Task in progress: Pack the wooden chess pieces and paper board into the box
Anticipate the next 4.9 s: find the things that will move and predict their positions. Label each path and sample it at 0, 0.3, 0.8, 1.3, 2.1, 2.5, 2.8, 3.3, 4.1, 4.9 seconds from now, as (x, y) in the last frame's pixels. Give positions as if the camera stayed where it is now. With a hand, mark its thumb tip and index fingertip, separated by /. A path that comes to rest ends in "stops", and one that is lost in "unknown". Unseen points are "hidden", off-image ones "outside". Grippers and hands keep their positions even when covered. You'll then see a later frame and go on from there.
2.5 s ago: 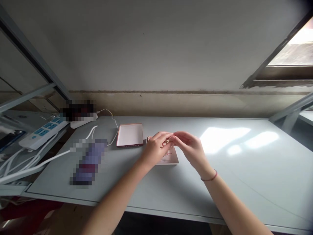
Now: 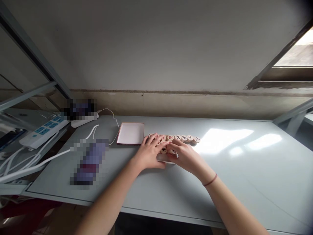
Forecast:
left hand: (164, 165)/(171, 142) (163, 165)/(171, 142) (167, 157)/(168, 141) (158, 149)/(159, 149) (156, 155)/(154, 153) (155, 154)/(155, 154) (156, 154)/(155, 156) (159, 146)/(159, 149) (168, 156)/(166, 139) (170, 155)/(166, 133)
right hand: (171, 153)/(169, 156) (171, 153)/(167, 153) (170, 151)/(170, 151) (166, 151)/(162, 152) (168, 151)/(163, 150) (168, 149)/(165, 150) (168, 150)/(165, 151) (168, 149)/(163, 150) (171, 147)/(168, 143) (178, 138)/(175, 132)

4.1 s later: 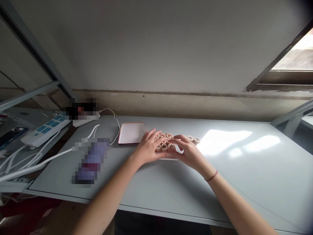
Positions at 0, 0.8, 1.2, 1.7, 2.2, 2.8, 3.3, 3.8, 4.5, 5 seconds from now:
round wooden chess piece: hidden (179, 135) (163, 141) (162, 144) (153, 149) (152, 148) (152, 148) hidden hidden hidden
round wooden chess piece: (185, 138) (185, 138) (185, 138) (185, 138) (185, 138) (182, 138) (170, 139) (170, 138) (161, 148) hidden
left hand: (168, 155)/(167, 139) (171, 154)/(167, 133) (157, 147)/(160, 141) (153, 156)/(156, 156) (152, 155)/(149, 154) (150, 152)/(153, 149) (161, 147)/(164, 134) (161, 148)/(162, 148) (159, 152)/(159, 145) (163, 154)/(166, 145)
right hand: (172, 147)/(169, 143) (179, 138)/(175, 132) (163, 144)/(160, 138) (163, 148)/(161, 143) (155, 154)/(154, 154) (183, 141)/(177, 134) (171, 140)/(168, 137) (170, 136)/(168, 137) (164, 150)/(163, 148) (180, 140)/(178, 132)

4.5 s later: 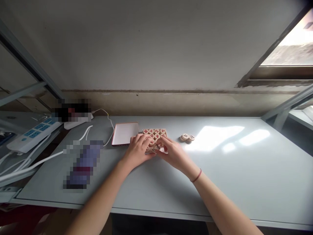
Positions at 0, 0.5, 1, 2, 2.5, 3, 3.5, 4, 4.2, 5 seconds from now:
round wooden chess piece: (185, 137) (185, 137) (183, 138) (165, 140) (165, 142) (159, 148) hidden hidden hidden hidden
round wooden chess piece: (191, 138) (191, 138) (191, 138) (191, 138) (191, 138) (191, 138) (188, 137) (166, 143) (167, 140) (172, 140)
left hand: (154, 152)/(153, 144) (157, 154)/(161, 145) (159, 156)/(161, 145) (164, 152)/(161, 148) (162, 155)/(159, 149) (158, 153)/(156, 146) (166, 155)/(165, 145) (164, 147)/(167, 140) (163, 147)/(166, 144) (167, 152)/(168, 150)
right hand: (158, 149)/(157, 147) (174, 139)/(172, 130) (182, 138)/(178, 135) (166, 139)/(167, 138) (166, 144)/(163, 144) (161, 150)/(161, 151) (189, 139)/(186, 136) (163, 146)/(160, 143) (167, 139)/(166, 138) (169, 141)/(168, 140)

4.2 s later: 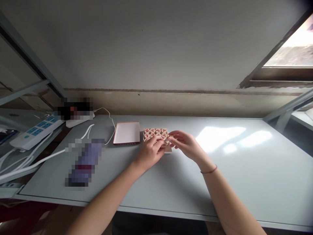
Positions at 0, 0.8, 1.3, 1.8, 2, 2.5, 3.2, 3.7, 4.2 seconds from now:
printed cardboard box lid: (127, 133) (127, 133) (127, 133) (127, 133) (127, 133) (127, 133) (127, 132) (146, 114) (155, 134)
round wooden chess piece: (169, 140) (173, 139) (172, 142) (167, 147) stops
left hand: (164, 147)/(167, 144) (168, 152)/(169, 150) (167, 152)/(166, 151) (161, 153)/(160, 147) (162, 152)/(159, 148) (162, 153)/(160, 149) (144, 137)/(139, 139) (135, 128)/(138, 132) (144, 134)/(145, 135)
right hand: (168, 139)/(168, 137) (171, 141)/(170, 140) (172, 145)/(167, 143) (169, 151)/(167, 150) (169, 150)/(167, 150) (168, 149)/(166, 151) (169, 151)/(168, 150) (166, 139)/(169, 125) (169, 133)/(166, 131)

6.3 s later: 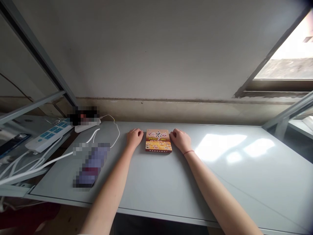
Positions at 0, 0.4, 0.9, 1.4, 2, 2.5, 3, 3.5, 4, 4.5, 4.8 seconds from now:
printed cardboard box lid: (158, 140) (158, 140) (158, 140) (158, 140) (158, 140) (158, 140) (156, 127) (138, 133) (134, 138) stops
left hand: (141, 132)/(142, 135) (141, 132)/(142, 135) (141, 132)/(142, 134) (141, 132)/(142, 135) (142, 132)/(142, 135) (145, 130)/(145, 130) (157, 131)/(156, 129) (131, 129)/(134, 121) (146, 136)/(148, 134) (149, 136)/(149, 136) (150, 136)/(149, 137)
right hand: (172, 133)/(173, 137) (172, 134)/(173, 138) (172, 133)/(173, 138) (172, 134)/(173, 138) (172, 134)/(173, 138) (171, 133)/(173, 138) (169, 129)/(161, 128) (173, 137)/(172, 134) (171, 140)/(167, 141) (170, 140)/(167, 143) (170, 141)/(168, 146)

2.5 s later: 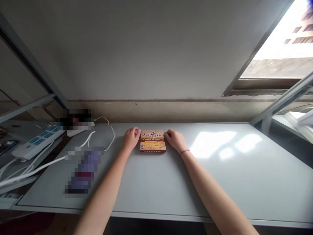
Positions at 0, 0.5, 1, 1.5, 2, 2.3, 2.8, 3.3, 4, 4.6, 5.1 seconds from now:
printed cardboard box lid: (153, 140) (150, 128) (132, 134) (127, 140) stops
round wooden chess piece: hidden hidden (143, 146) (144, 146) (145, 151) (145, 153) stops
round wooden chess piece: hidden hidden (149, 147) (149, 147) (151, 151) (152, 153) stops
round wooden chess piece: hidden hidden (155, 147) (156, 147) (157, 150) (158, 153) stops
round wooden chess piece: hidden hidden (161, 134) (161, 134) (160, 135) (161, 137) (161, 137) (170, 131) stops
round wooden chess piece: hidden hidden hidden hidden hidden hidden hidden (161, 137) (162, 137) (162, 135) (169, 126)
left hand: (139, 131)/(140, 131) (151, 131)/(150, 130) (126, 130)/(128, 123) (141, 137)/(143, 135) (144, 137)/(144, 137) (145, 137)/(144, 138) (150, 135)/(150, 136) (143, 135)/(144, 137) (143, 136)/(143, 139) (145, 136)/(147, 136) (147, 132)/(148, 132)
right hand: (166, 133)/(167, 138) (162, 129)/(155, 128) (167, 136)/(166, 133) (165, 140)/(161, 141) (164, 140)/(162, 143) (164, 141)/(163, 145) (158, 138)/(156, 130) (170, 131)/(170, 131) (165, 134)/(164, 138) (161, 135)/(160, 134) (169, 128)/(168, 126)

